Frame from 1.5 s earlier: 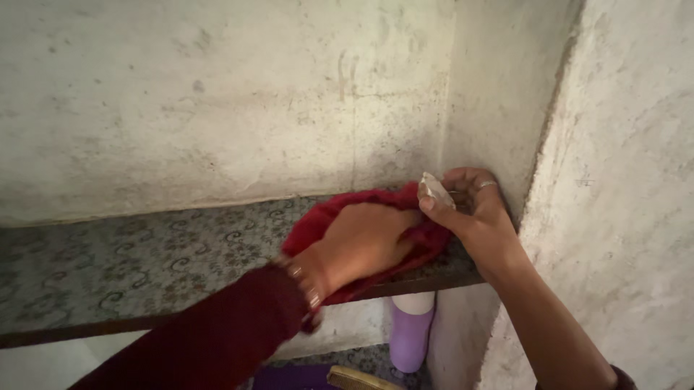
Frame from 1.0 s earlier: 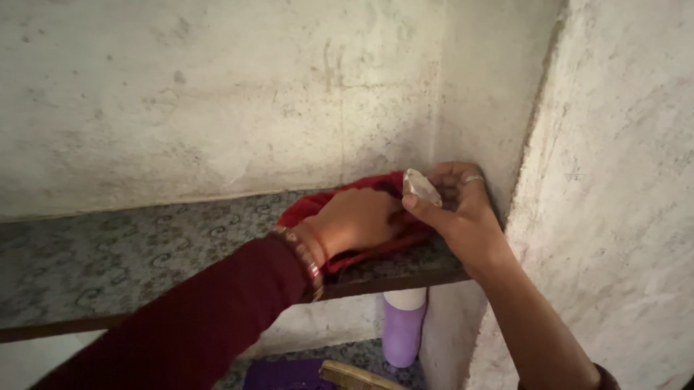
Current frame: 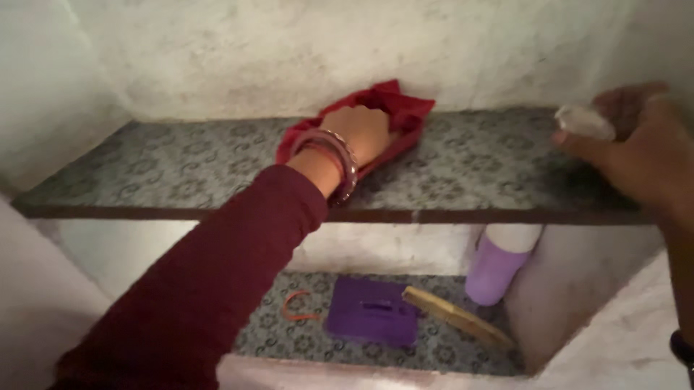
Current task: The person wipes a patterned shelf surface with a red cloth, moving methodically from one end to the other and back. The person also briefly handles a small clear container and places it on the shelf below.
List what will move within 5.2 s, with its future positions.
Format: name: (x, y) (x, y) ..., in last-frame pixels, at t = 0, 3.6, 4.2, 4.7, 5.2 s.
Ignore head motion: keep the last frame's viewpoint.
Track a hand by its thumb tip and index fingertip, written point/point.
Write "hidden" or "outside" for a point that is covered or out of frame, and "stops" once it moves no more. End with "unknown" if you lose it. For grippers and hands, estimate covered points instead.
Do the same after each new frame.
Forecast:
red cloth: (363, 132) (463, 177) (319, 164) (550, 164) (449, 135)
small clear round container: (584, 122) hidden (282, 327) stops
left hand: (390, 131)/(374, 144) (522, 194)/(504, 151) (358, 163)/(356, 140) (591, 176)/(594, 151) (458, 132)/(465, 110)
right hand: (555, 138)/(598, 106) (576, 138)/(602, 112) (543, 134)/(591, 89) (664, 99)/(669, 63) (502, 159)/(505, 119)

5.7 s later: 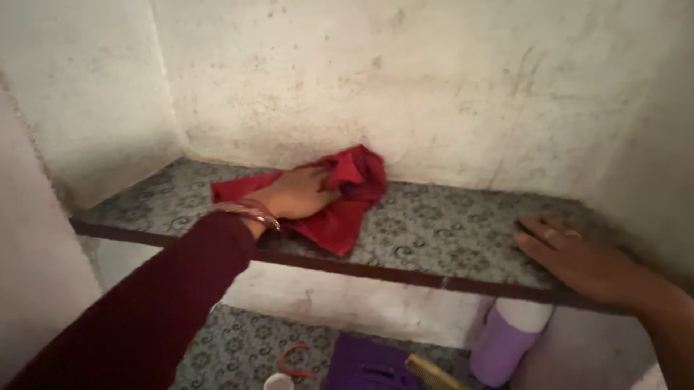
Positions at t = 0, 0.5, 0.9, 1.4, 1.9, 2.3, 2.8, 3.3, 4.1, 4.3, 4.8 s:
red cloth: (320, 198) (277, 220) (223, 144) (234, 159) (351, 222) (265, 184) (138, 191) (302, 234) (127, 200) (181, 232) (293, 191)
left hand: (336, 195)/(328, 178) (286, 207)/(284, 205) (206, 151)/(229, 141) (243, 138)/(258, 128) (375, 228)/(384, 214) (270, 180)/(274, 183) (160, 190)/(162, 190) (321, 223)/(323, 212) (155, 179)/(153, 179) (185, 212)/(179, 214) (311, 178)/(302, 177)
right hand: (521, 240)/(528, 219) (365, 243)/(370, 208) (371, 243)/(382, 218) (349, 236)/(361, 208) (404, 242)/(411, 237) (403, 251)/(401, 235) (409, 243)/(403, 225) (331, 182)/(351, 169) (369, 247)/(345, 221) (361, 244)/(343, 219) (371, 251)/(355, 224)

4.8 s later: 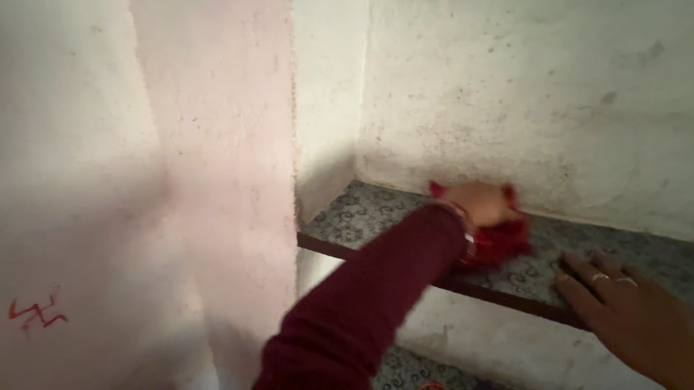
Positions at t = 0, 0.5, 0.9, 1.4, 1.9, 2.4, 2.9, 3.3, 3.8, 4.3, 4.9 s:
red cloth: (488, 227) (373, 208) (385, 260) (681, 165) (652, 283) outside outside outside outside (614, 264) outside
left hand: (520, 218)/(496, 214) (378, 199)/(367, 203) (398, 224)/(394, 230) (689, 136)/(664, 128) (662, 268)/(601, 273) outside outside outside outside (649, 258)/(650, 242) outside
right hand: (588, 308)/(563, 274) (579, 294)/(592, 273) (572, 282)/(586, 262) outside outside outside outside outside outside outside outside

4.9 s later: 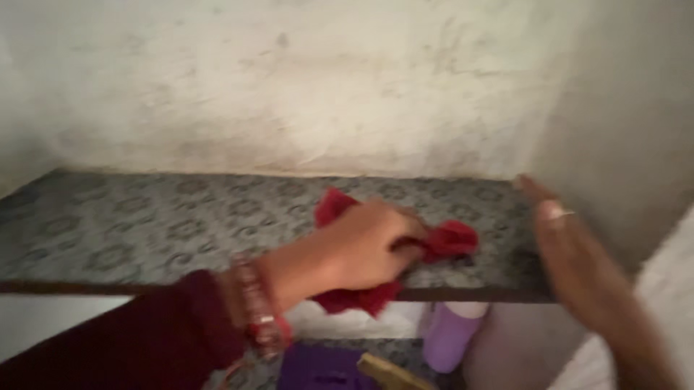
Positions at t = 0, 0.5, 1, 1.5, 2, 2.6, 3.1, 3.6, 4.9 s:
red cloth: (380, 249) (482, 207) (372, 203) (331, 210) (434, 198) (342, 199) (390, 203) (425, 208) (381, 272)
left hand: (417, 254)/(430, 242) (518, 214)/(510, 211) (397, 186)/(393, 186) (368, 175)/(381, 172) (482, 191)/(482, 186) (394, 184)/(405, 179) (432, 168)/(438, 171) (476, 189)/(480, 182) (429, 279)/(466, 283)
right hand: (548, 210)/(527, 189) (543, 204)/(528, 186) (562, 198)/(527, 192) (567, 199)/(528, 184) (566, 200)/(530, 190) (575, 196)/(531, 186) (565, 194)/(528, 190) (578, 198)/(539, 189) (538, 203)/(516, 203)

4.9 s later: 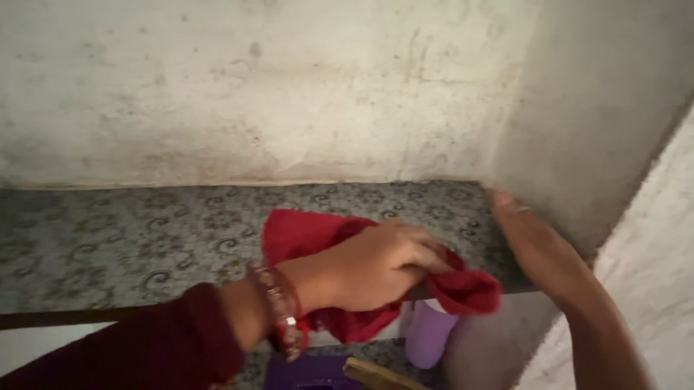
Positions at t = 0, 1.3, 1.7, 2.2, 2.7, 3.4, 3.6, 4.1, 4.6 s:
red cloth: (369, 271) (119, 244) (252, 259) (211, 225) (115, 243) (254, 108) (278, 99) (265, 202) (295, 186)
left hand: (415, 274)/(447, 274) (205, 207)/(186, 211) (332, 248)/(340, 236) (254, 187)/(250, 205) (175, 199)/(164, 203) (235, 27)/(239, 34) (248, 38)/(249, 43) (258, 177)/(250, 172) (302, 196)/(307, 172)
right hand: (505, 197)/(484, 198) (348, 203)/(356, 198) (357, 196)/(357, 183) (353, 194)/(366, 194) (350, 198)/(365, 203) (345, 201)/(363, 203) (328, 230)/(337, 196) (315, 257)/(327, 211) (318, 258)/(329, 214)

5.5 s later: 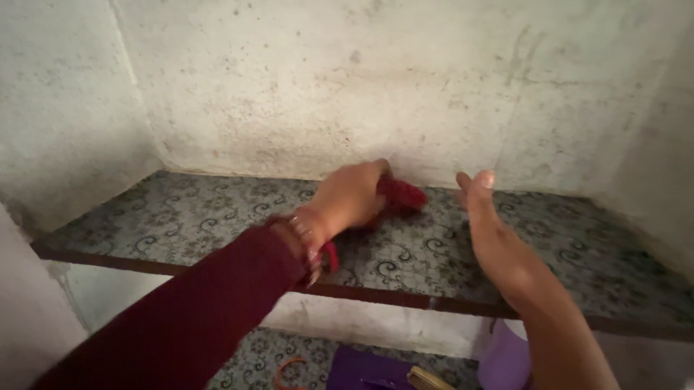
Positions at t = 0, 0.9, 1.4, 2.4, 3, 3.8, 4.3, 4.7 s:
red cloth: (385, 200) (350, 186) (315, 212) (360, 268) (434, 277) (337, 258) (219, 254) (261, 233)
left hand: (384, 196)/(387, 180) (347, 179)/(348, 185) (308, 219)/(317, 206) (341, 299)/(352, 285) (409, 301)/(425, 282) (324, 258)/(337, 252) (223, 258)/(233, 250) (263, 236)/(276, 225)
right hand: (494, 186)/(492, 174) (442, 166)/(459, 163) (438, 164)/(460, 158) (436, 175)/(447, 172) (437, 168)/(441, 170) (420, 159)/(414, 169) (424, 166)/(418, 182) (346, 216)/(369, 185)

